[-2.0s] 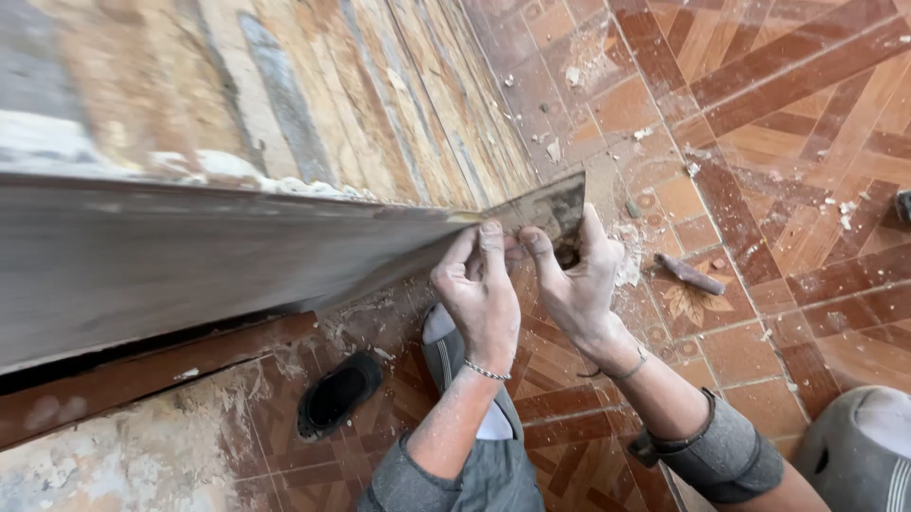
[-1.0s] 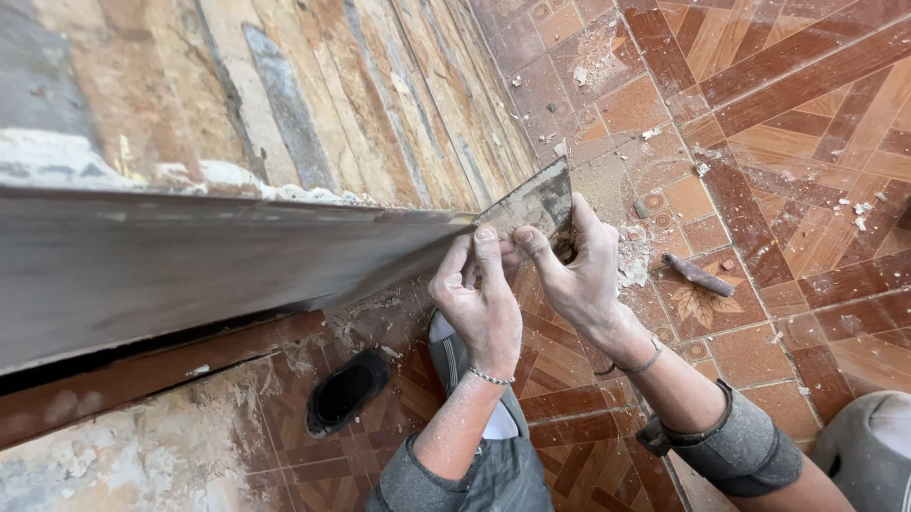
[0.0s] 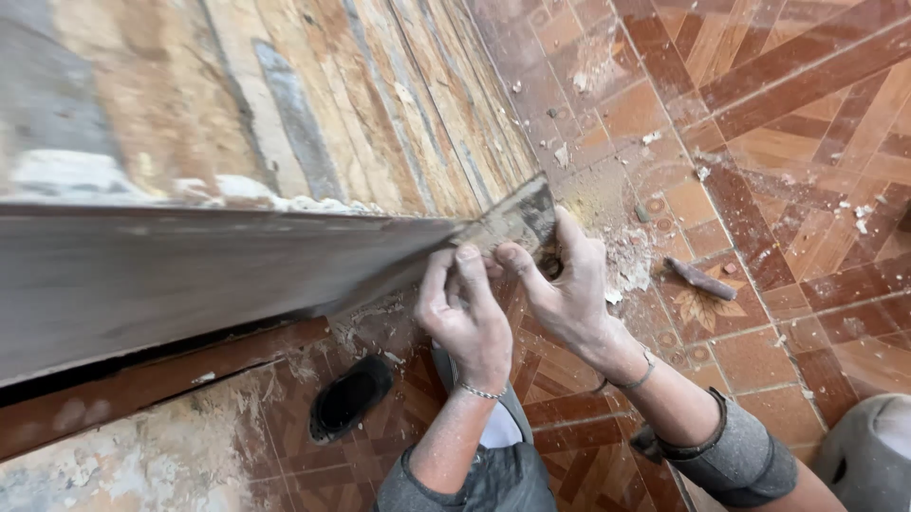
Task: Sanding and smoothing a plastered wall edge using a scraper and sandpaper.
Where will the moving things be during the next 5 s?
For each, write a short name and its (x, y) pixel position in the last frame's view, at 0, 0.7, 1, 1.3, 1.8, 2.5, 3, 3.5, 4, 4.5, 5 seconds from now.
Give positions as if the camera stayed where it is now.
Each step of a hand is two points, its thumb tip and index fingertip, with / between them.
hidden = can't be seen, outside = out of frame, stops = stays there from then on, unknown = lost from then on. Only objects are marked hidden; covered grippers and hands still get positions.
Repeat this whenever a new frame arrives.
metal scraper with wooden handle: (521, 226) (519, 230) (520, 233) (519, 232) (525, 227) (516, 224) (510, 222) (506, 213) (520, 219) stops
left hand: (470, 248)/(485, 253) (471, 246)/(484, 253) (469, 249)/(478, 249) (469, 250)/(476, 254) (473, 251)/(481, 247) (465, 247)/(473, 244) (460, 247)/(471, 247) (450, 241)/(463, 243) (467, 232)/(483, 231) stops
right hand: (502, 245)/(523, 229) (503, 247)/(517, 225) (502, 248)/(513, 225) (500, 250)/(517, 234) (504, 236)/(516, 227) (499, 234)/(508, 220) (494, 233)/(506, 215) (483, 225)/(497, 196) (487, 231)/(505, 204) (482, 230)/(504, 204) (486, 230)/(512, 214)

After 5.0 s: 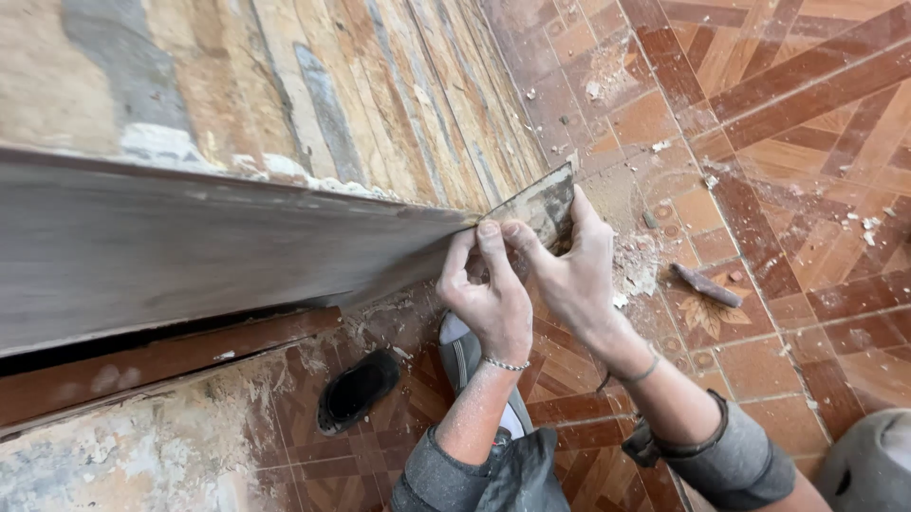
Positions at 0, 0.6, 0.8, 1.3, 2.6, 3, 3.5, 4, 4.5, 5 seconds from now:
left hand: (489, 225)/(500, 219) (489, 220)/(502, 219) (496, 224)/(509, 225) (483, 222)/(501, 221) (501, 222)/(515, 223) (490, 228)/(504, 229) (480, 228)/(493, 230) (491, 231)/(504, 238) stops

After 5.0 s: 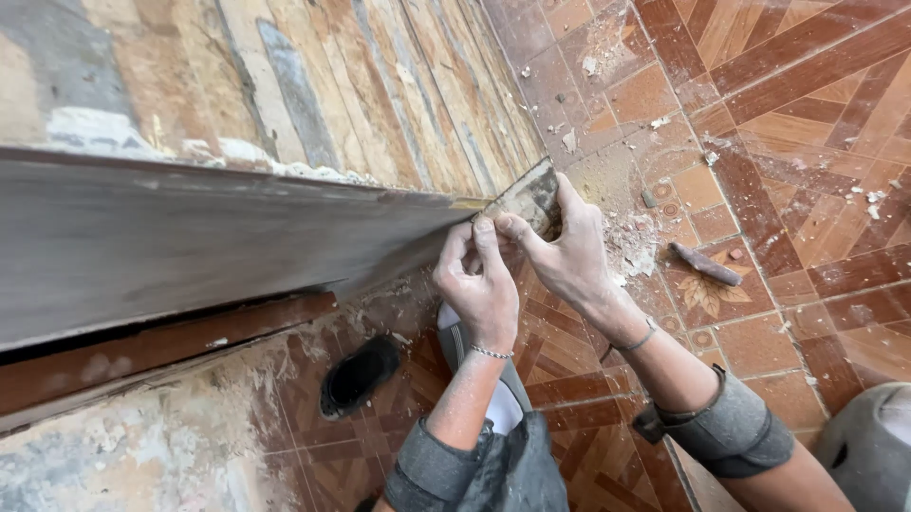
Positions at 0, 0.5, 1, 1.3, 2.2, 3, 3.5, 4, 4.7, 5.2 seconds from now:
metal scraper with wooden handle: (531, 203) (531, 203) (536, 208) (534, 208) (532, 201) (608, 193) (814, 173) stops
rolled piece of brown sandpaper: (706, 265) (706, 265) (706, 265) (706, 265) (706, 265) (706, 265) hidden hidden (479, 223) (453, 239)
left hand: (484, 222)/(496, 226) (484, 219)/(498, 224) (490, 221)/(504, 228) (486, 223)/(500, 231) (482, 220)/(496, 225) (510, 228)/(520, 229) (492, 263)/(511, 216) (478, 265)/(487, 245) (441, 269)/(434, 246) (411, 269)/(413, 261)
right hand: (502, 215)/(524, 193) (500, 212)/(524, 191) (507, 217)/(527, 201) (503, 219)/(529, 202) (501, 214)/(523, 194) (587, 201)/(614, 190) (658, 253)/(695, 234) (637, 248)/(645, 235) (478, 239)/(482, 223) (469, 249)/(459, 247)

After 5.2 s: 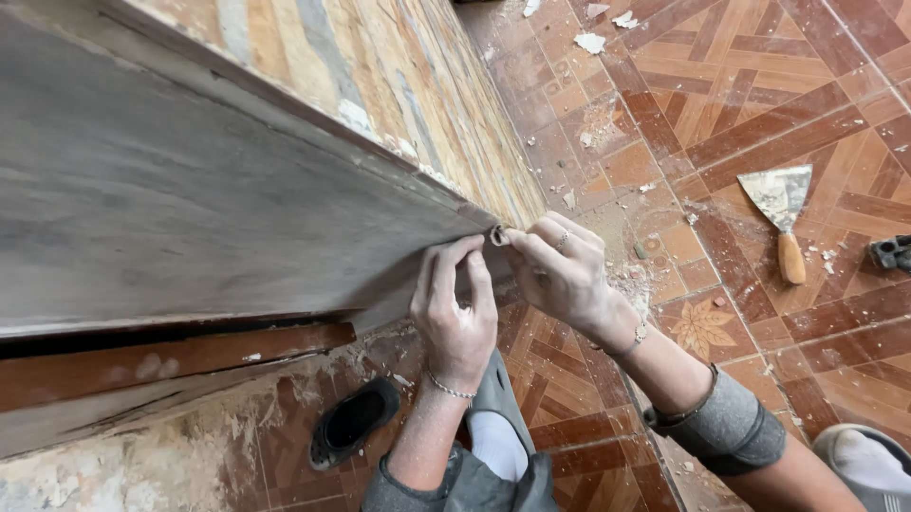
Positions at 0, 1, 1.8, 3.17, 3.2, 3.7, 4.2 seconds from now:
rolled piece of brown sandpaper: (500, 236) (529, 232) (536, 235) (589, 251) (593, 248) (633, 218) (425, 319)
left hand: (473, 250)/(476, 242) (470, 249)/(472, 239) (477, 249)/(476, 240) (605, 245)/(581, 226) (608, 245)/(584, 225) (677, 239)/(630, 222) (411, 303)/(403, 302)
right hand: (515, 242)/(510, 235) (534, 240)/(535, 237) (540, 244)/(542, 240) (589, 256)/(596, 244) (593, 257)/(598, 242) (621, 254)/(624, 230) (463, 294)/(467, 275)

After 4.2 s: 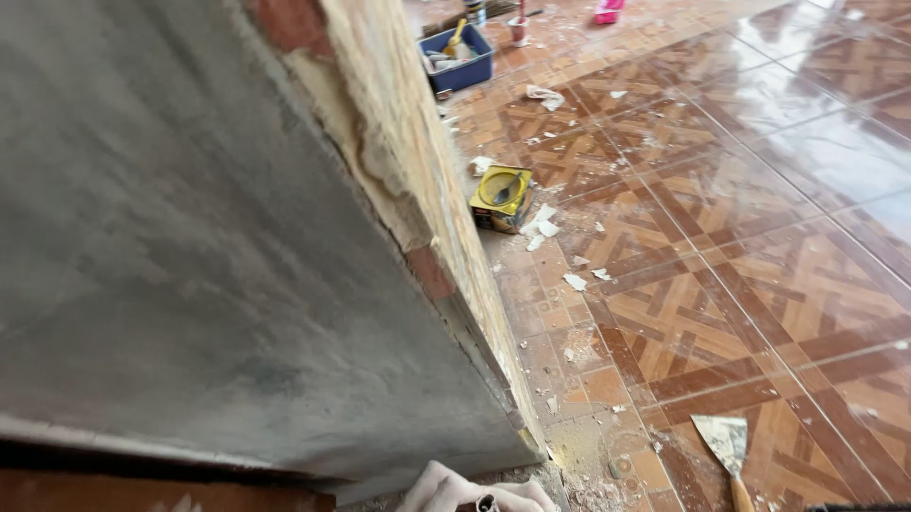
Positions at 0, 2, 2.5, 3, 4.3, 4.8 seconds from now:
rolled piece of brown sandpaper: (487, 503) (513, 432) (539, 421) (545, 419) (553, 417) (561, 421)
right hand: (521, 485)/(527, 467) (522, 437)/(527, 426) (509, 439)/(554, 414) (500, 432)/(565, 419) (521, 457)/(571, 414) (521, 447)/(579, 416)

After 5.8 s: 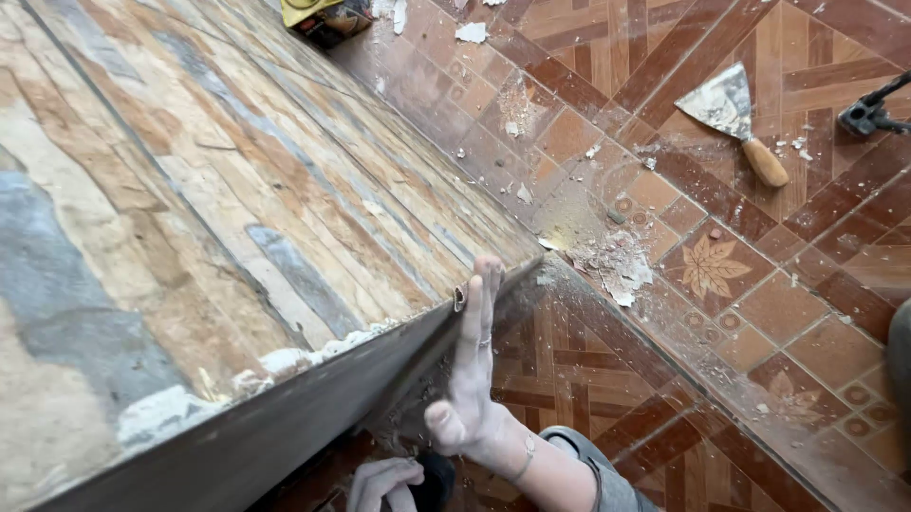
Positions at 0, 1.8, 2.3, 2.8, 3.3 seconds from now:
rolled piece of brown sandpaper: (460, 299) (472, 312) (497, 301) (518, 293) (483, 303)
right hand: (450, 395)/(496, 274) (477, 401)/(510, 285) (456, 386)/(505, 288) (483, 363)/(526, 280) (469, 384)/(508, 281)

